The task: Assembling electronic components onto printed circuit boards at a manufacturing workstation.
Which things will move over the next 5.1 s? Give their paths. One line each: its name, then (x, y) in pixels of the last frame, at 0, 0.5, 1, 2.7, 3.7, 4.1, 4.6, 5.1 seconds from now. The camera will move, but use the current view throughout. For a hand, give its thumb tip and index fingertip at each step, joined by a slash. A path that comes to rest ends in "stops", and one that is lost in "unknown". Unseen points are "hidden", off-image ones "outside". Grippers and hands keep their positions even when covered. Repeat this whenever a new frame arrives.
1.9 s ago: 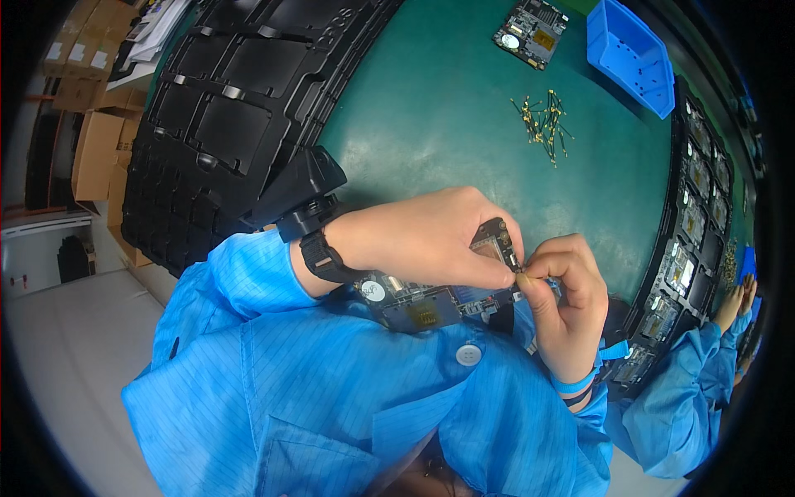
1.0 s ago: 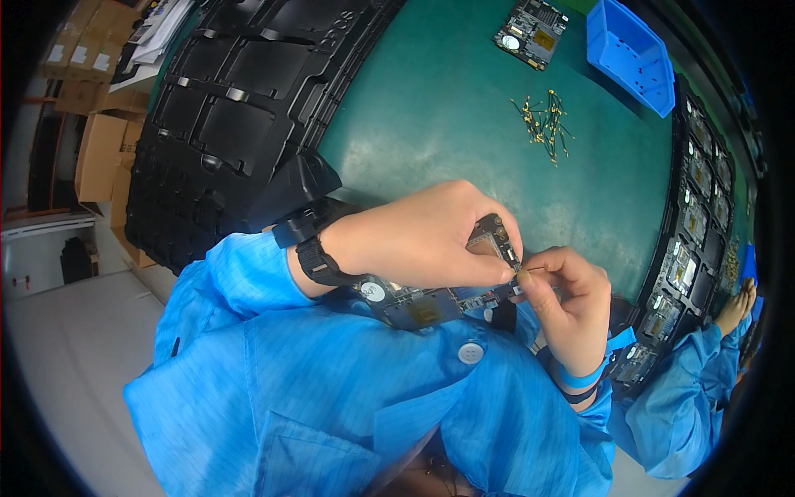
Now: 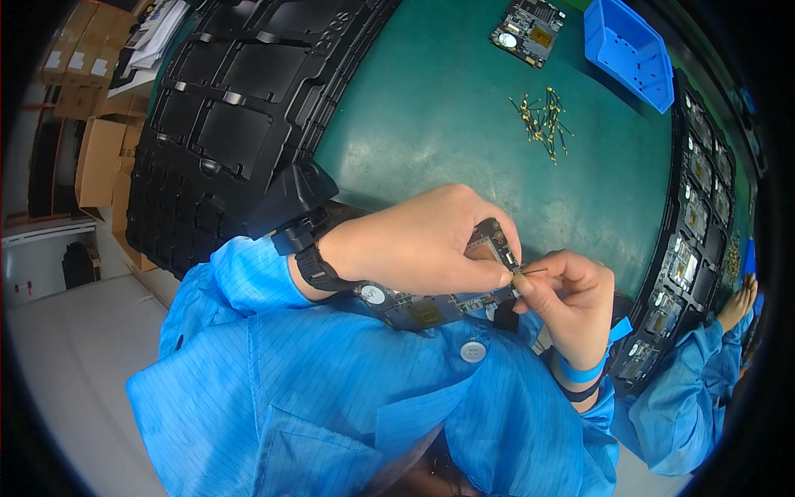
black printed circuit board: (448, 286) (448, 289) (450, 273) (474, 256) (484, 283) (486, 287) (485, 298) (488, 302)
short black cable with gold connectors: (532, 272) (530, 277) (536, 261) (563, 196) (557, 234) (554, 248) (550, 263) (547, 267)
left hand: (498, 286)/(501, 271) (499, 285)/(501, 270) (499, 273)/(503, 257) (518, 226)/(537, 240) (516, 286)/(516, 259) (516, 290)/(509, 264) (527, 284)/(515, 264) (527, 281)/(511, 266)
right hand: (517, 281)/(520, 280) (518, 279)/(520, 279) (538, 279)/(542, 251) (524, 233)/(528, 210) (543, 255)/(543, 232) (547, 263)/(548, 244) (550, 274)/(546, 257) (552, 275)/(552, 273)

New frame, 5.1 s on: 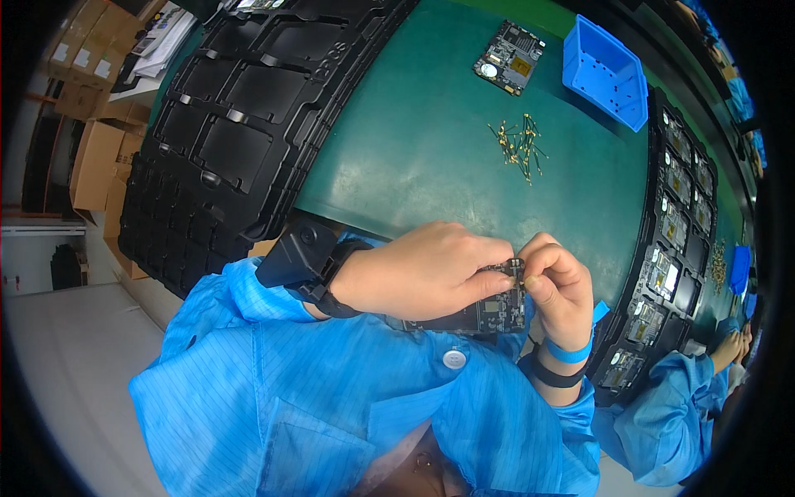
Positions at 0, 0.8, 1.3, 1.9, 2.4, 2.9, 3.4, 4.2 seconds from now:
black printed circuit board: (467, 309) (485, 320) (487, 322) (489, 324) (489, 325) (479, 350) stops
short black cable with gold connectors: (522, 276) (526, 286) (526, 284) (525, 290) (524, 292) (521, 319) stops
right hand: (526, 283)/(527, 282) (524, 296)/(536, 286) (524, 294)/(535, 285) (525, 296)/(536, 287) (525, 298)/(535, 289) (510, 329)/(521, 321) (515, 328)/(520, 323) (518, 326)/(523, 321)

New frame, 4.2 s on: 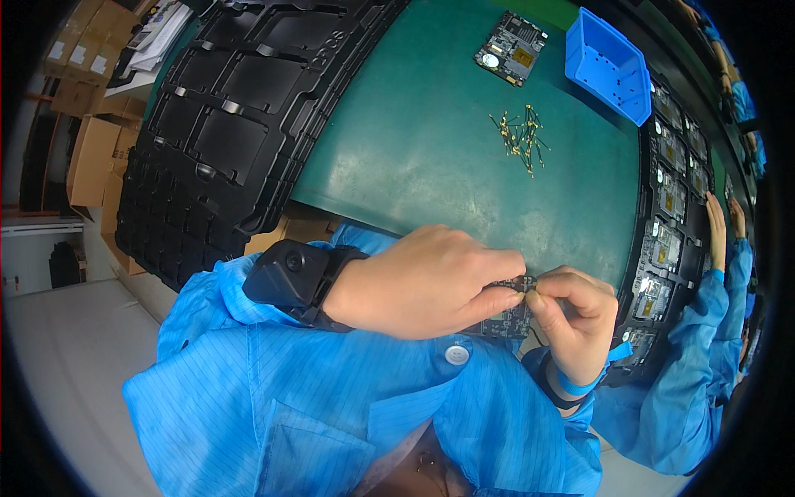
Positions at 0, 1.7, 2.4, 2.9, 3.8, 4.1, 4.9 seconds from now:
black printed circuit board: (488, 323) (490, 307) (488, 306) (487, 305) (487, 311) (485, 305) (483, 305)
short black cable with gold connectors: (532, 287) (529, 271) stops
left hand: (502, 304)/(497, 287) (497, 287)/(493, 269) unknown
right hand: (525, 300)/(530, 294) (525, 280)/(530, 277) (525, 282)/(531, 277) (525, 284)/(530, 277) (525, 286)/(531, 281) (525, 283)/(531, 275) (524, 281)/(527, 275)

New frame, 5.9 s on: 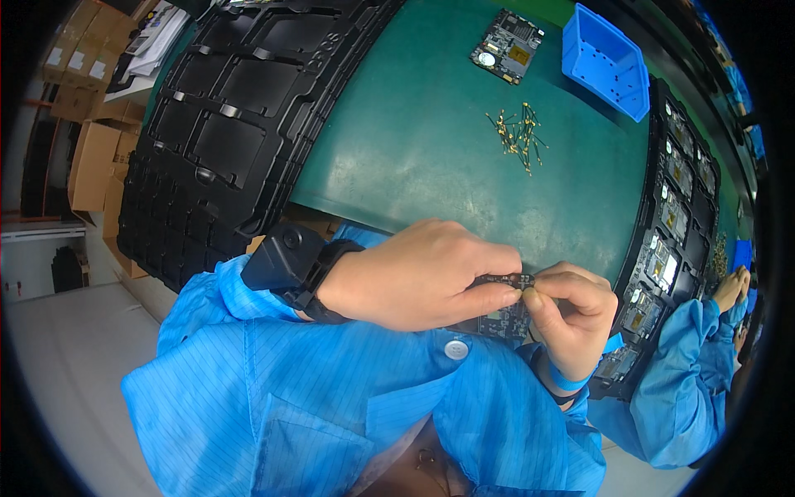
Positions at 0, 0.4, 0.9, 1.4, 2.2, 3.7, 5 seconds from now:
black printed circuit board: (479, 321) (476, 321) (477, 321) (477, 324) (477, 328) (470, 288) (476, 276)
short black cable with gold connectors: (528, 285) (526, 287) (525, 286) (526, 286) (522, 301) (535, 245) (527, 206)
right hand: (521, 298)/(527, 292) (520, 300)/(527, 295) (519, 299)/(526, 294) (518, 300)/(524, 295) (512, 312)/(520, 306) (541, 260)/(543, 233) (529, 238)/(531, 202)

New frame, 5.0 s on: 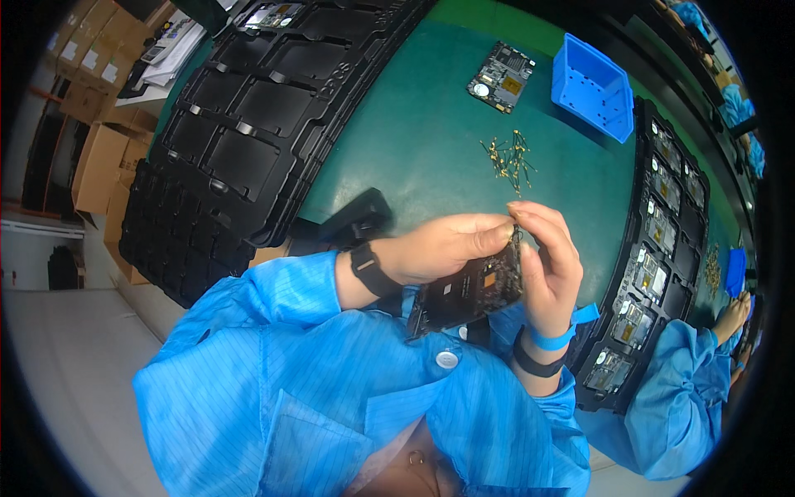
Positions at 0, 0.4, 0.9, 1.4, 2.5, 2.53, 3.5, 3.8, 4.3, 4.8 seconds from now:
black printed circuit board: (470, 285) (458, 276) (458, 260) (462, 276) (462, 281) (463, 280) (482, 261) stops
short black cable with gold connectors: (515, 222) (520, 236) (525, 238) (521, 255) (523, 265) (524, 264) (526, 254) (525, 252) (530, 252) (522, 257)
left hand: (512, 228)/(517, 266) (504, 235)/(492, 282) (476, 200)/(518, 239) (496, 275)/(512, 244) (497, 276)/(509, 253) (498, 277)/(510, 252) stops
right hand: (517, 251)/(518, 218) (515, 245)/(515, 224) (526, 246)/(527, 241) (517, 262)/(527, 242) (509, 279)/(507, 266) (510, 280)/(510, 267) (517, 265)/(530, 252) (513, 263)/(522, 253) (530, 263)/(533, 241) (525, 263)/(520, 249)

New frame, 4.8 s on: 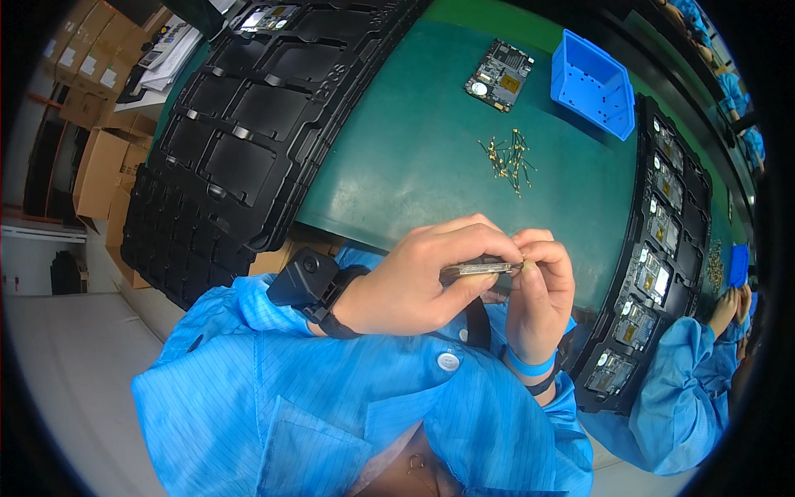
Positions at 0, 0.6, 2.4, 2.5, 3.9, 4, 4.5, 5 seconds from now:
right hand: (523, 271)/(518, 257) (520, 274)/(521, 263) (504, 272)/(520, 271) (504, 272)/(520, 271) (533, 275)/(539, 252) (526, 269)/(530, 248) (518, 277)/(514, 257) (516, 278)/(513, 258)

